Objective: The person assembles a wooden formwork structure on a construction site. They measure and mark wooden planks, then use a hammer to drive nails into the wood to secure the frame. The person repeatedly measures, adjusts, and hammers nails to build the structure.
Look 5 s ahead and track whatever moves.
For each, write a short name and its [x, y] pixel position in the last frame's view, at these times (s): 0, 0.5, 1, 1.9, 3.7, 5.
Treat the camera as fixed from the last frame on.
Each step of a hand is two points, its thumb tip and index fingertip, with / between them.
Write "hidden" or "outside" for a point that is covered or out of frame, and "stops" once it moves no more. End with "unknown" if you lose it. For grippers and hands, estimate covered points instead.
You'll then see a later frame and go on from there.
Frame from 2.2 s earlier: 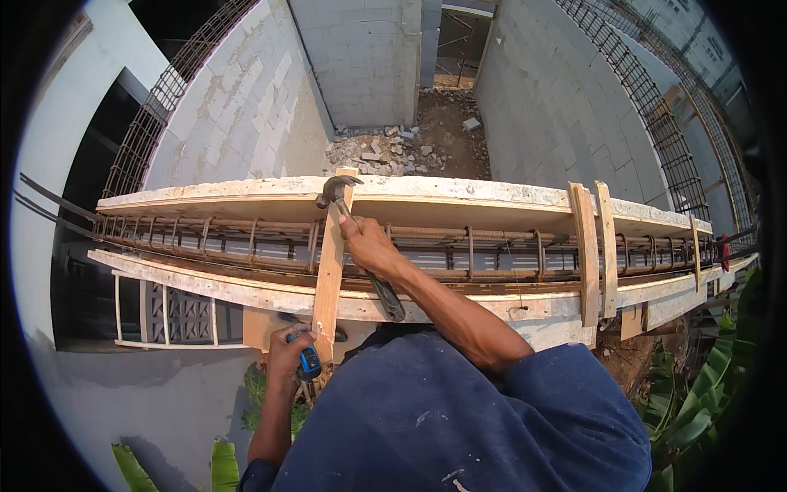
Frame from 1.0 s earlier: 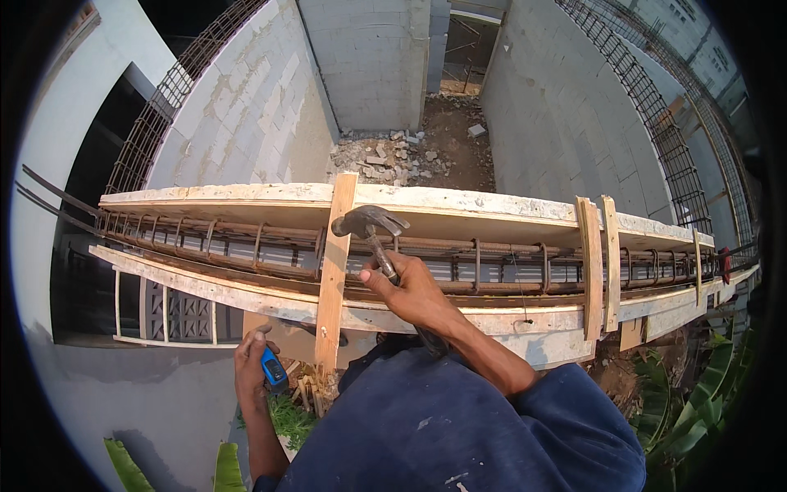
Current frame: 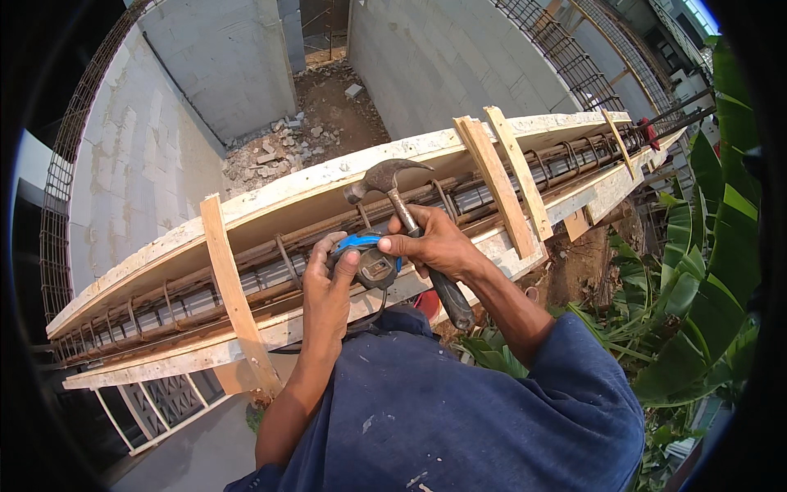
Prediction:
claw hammer: [416, 234] [483, 254] [482, 244] [514, 292] [390, 324] [380, 296]
blue and black tape measure: [368, 261] [369, 228] [434, 235] [493, 267] hidden hidden
left hand: [353, 248]/[344, 236] [368, 212]/[355, 209] [436, 214]/[420, 211] [433, 279]/[433, 274] [343, 392]/[338, 387] [359, 348]/[356, 346]
right hand: [382, 244]/[397, 237] [468, 234]/[470, 247] [453, 235]/[468, 240] [508, 278]/[507, 287] [372, 338]/[378, 323] [370, 319]/[385, 303]

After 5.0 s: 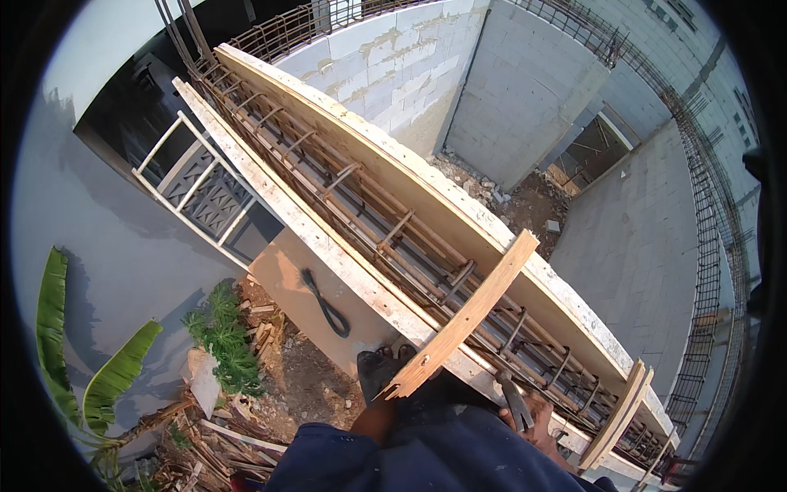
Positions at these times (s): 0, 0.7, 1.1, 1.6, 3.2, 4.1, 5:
claw hammer: [519, 408] [506, 415] [501, 412] [556, 383] [566, 274] [541, 280] [601, 280]
left hand: [404, 397]/[400, 392] [378, 395]/[377, 389] [317, 418]/[322, 410] [490, 250]/[486, 247] [513, 244]/[511, 236] [486, 285]/[484, 257] [502, 304]/[501, 272]
right hand: [497, 414]/[511, 414] [494, 429]/[506, 419] [495, 421]/[501, 415] [540, 381]/[538, 386] [568, 281]/[568, 300] [543, 294]/[537, 299] [600, 296]/[590, 295]

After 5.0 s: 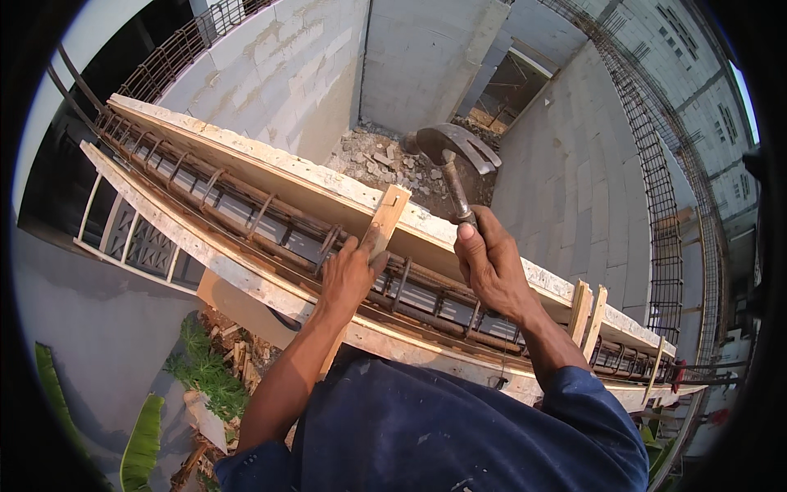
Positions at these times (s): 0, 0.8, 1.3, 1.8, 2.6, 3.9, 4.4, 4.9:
claw hammer: [464, 209] [452, 220] [497, 202] [445, 221] [498, 192] [589, 337] [544, 258] [268, 187]
short reddish wooden strip: [580, 315] [580, 315] [580, 315] [580, 315] hidden [573, 347] [512, 269] [170, 164]
left hand: [381, 260]/[372, 228] [385, 260]/[373, 229] [385, 259]/[374, 229] [385, 259]/[373, 226] [322, 399]/[320, 396] [266, 266]/[265, 257] [376, 303]/[363, 251] [195, 215]/[165, 187]
right hand: [461, 228]/[460, 228] [446, 226]/[461, 242] [463, 231]/[462, 250] [443, 233]/[457, 254] [480, 197]/[483, 197] [578, 342]/[586, 346] [514, 266]/[533, 282] [237, 203]/[255, 208]

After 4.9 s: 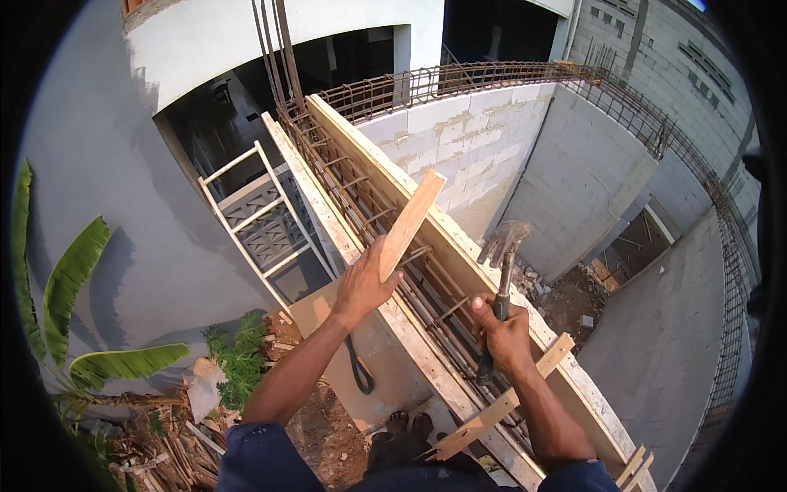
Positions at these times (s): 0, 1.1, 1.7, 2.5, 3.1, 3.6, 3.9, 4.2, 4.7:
claw hammer: [502, 301] [576, 473] [550, 454] [524, 440] [521, 443] [512, 436] [512, 438] [511, 437] [552, 416]
short reddish wooden strip: [409, 224] [363, 179] [373, 198] [364, 203] stops
left hand: [399, 276]/[380, 234] [344, 211]/[339, 187] [347, 218]/[335, 192] [398, 460]/[404, 458] [433, 451]/[435, 446] [406, 447]/[411, 441] [402, 447]/[407, 442] [379, 460]/[391, 455] [335, 305]/[341, 306]
right hand: [474, 302]/[475, 309] [562, 467]/[555, 481] [528, 456]/[527, 469] [507, 446]/[518, 453] [502, 449]/[520, 460] [494, 451]/[512, 461] [492, 449]/[511, 461] [492, 450]/[511, 461] [522, 430]/[521, 433]

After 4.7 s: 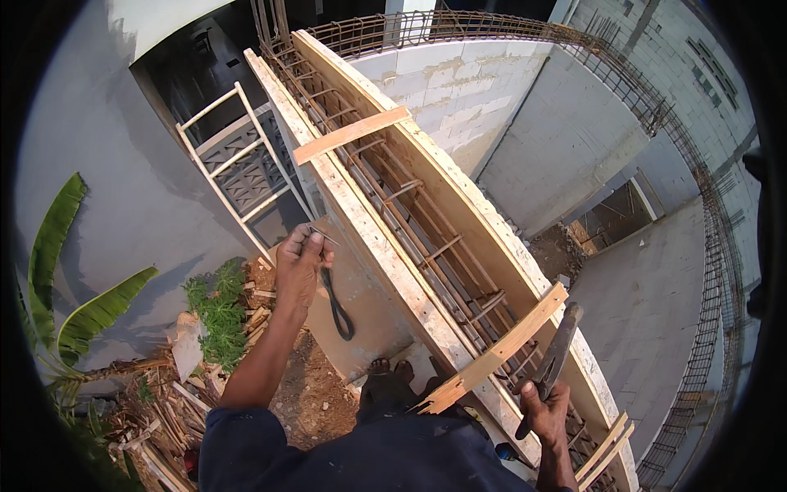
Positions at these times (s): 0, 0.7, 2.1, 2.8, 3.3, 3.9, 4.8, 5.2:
claw hammer: [548, 369] [530, 274] [430, 112] [432, 112] [434, 124] [438, 87] [457, 38] [446, 74]
left hand: [320, 238]/[326, 240] [399, 105]/[397, 101] [395, 106]/[391, 107] [396, 107]/[392, 108] [387, 105]/[385, 106] [362, 119]/[363, 118] stops
right hand: [519, 383]/[516, 386] [515, 278]/[516, 274] [432, 121]/[440, 134] [433, 114]/[443, 137] [437, 128]/[447, 151] [438, 100]/[446, 119] [452, 58]/[449, 81] [444, 94]/[447, 114]

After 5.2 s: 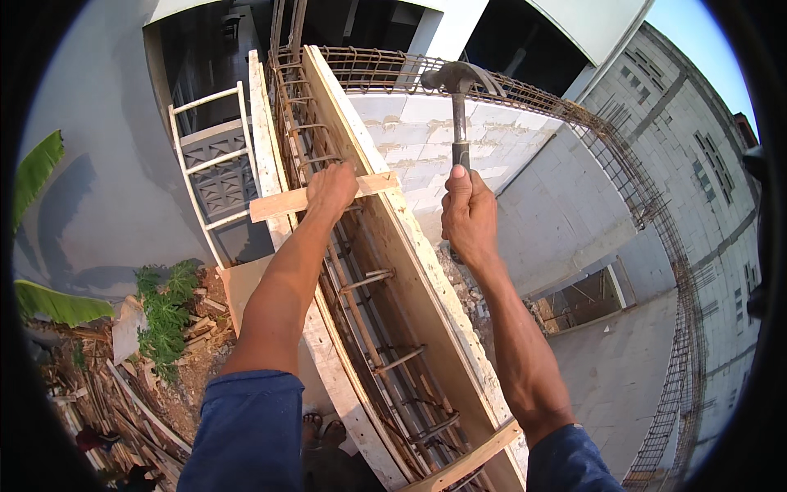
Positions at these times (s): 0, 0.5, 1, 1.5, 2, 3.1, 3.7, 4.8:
claw hammer: [460, 150] [420, 208] [483, 285] [476, 399] [383, 363] [401, 413] outside [525, 390]
short pale wooden strip: hidden hidden hidden hidden hidden outside outside [534, 377]
left hand: [343, 176]/[345, 174] [344, 174]/[344, 170] [301, 174]/[300, 170] [256, 219]/[252, 206] [156, 338]/[155, 331] [328, 242]/[331, 235] [346, 253]/[347, 243] [340, 268]/[344, 261]
right hand: [450, 177]/[446, 200] [418, 212]/[426, 238] [486, 290]/[481, 319] [443, 417]/[457, 429] [363, 396]/[382, 389] [390, 450]/[422, 445] outside [519, 372]/[505, 383]

